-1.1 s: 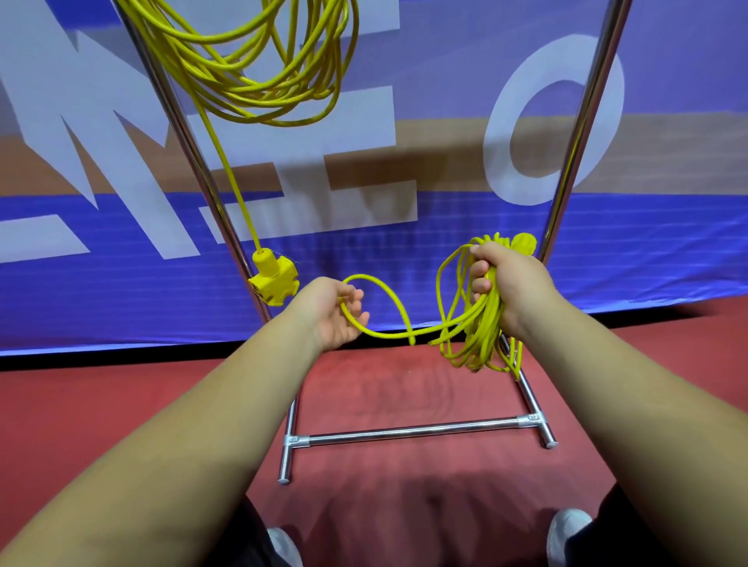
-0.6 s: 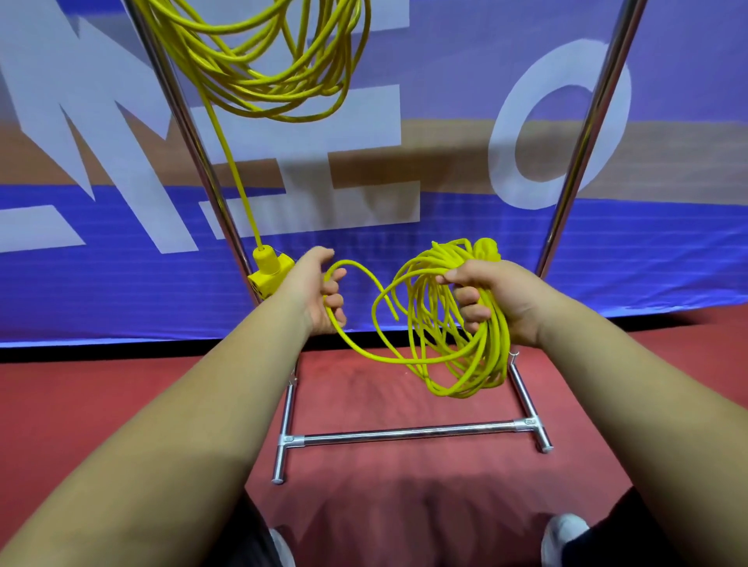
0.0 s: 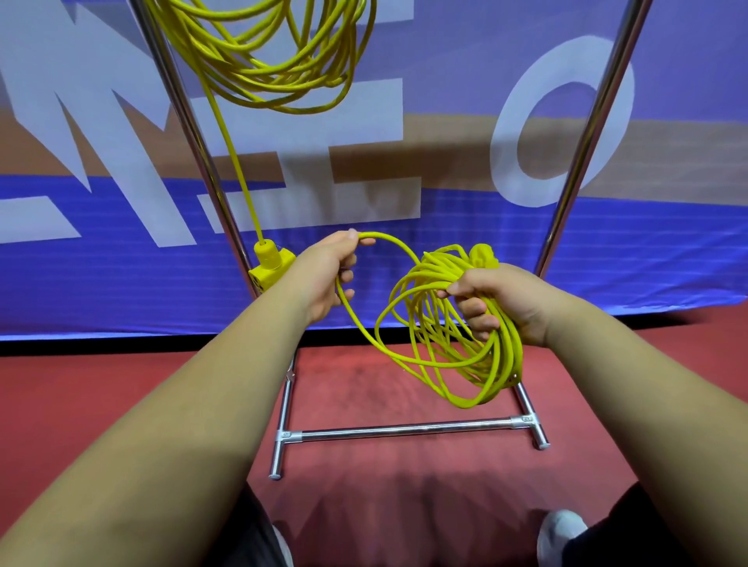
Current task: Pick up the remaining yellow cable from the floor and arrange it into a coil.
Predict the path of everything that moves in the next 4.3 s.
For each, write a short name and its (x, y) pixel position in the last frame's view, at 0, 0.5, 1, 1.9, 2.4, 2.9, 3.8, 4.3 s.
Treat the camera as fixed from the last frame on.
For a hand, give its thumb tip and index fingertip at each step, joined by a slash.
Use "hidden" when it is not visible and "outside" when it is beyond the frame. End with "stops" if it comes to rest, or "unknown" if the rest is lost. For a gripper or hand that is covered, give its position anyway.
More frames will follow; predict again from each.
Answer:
yellow cable: (453, 325) (447, 331) (449, 335) (437, 312) (452, 324) (459, 309) (464, 317) (463, 309)
left hand: (356, 235)/(375, 243) (381, 291)/(400, 263) (413, 324)/(425, 240) (402, 260)/(404, 258) (435, 283)/(412, 253) (450, 319)/(446, 306) (430, 252)/(440, 235) (422, 291)/(422, 222)
right hand: (449, 291)/(440, 298) (448, 301)/(436, 308) (445, 302)/(437, 312) (434, 268)/(461, 240) (461, 279)/(473, 272) (476, 261)/(493, 258) (463, 275)/(474, 271) (439, 266)/(454, 268)

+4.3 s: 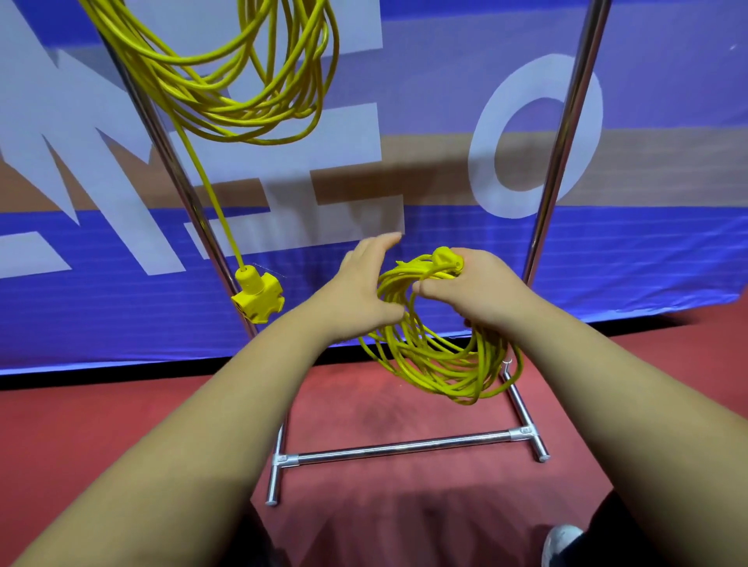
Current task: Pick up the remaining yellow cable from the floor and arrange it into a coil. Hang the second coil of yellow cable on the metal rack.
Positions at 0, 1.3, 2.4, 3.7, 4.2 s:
yellow cable: (443, 327) (434, 272) (500, 199) outside outside
left hand: (402, 311)/(400, 242) (411, 220)/(444, 170) (465, 115)/(474, 30) outside outside
right hand: (416, 285)/(432, 287) (515, 224)/(449, 205) (519, 141)/(524, 125) outside outside

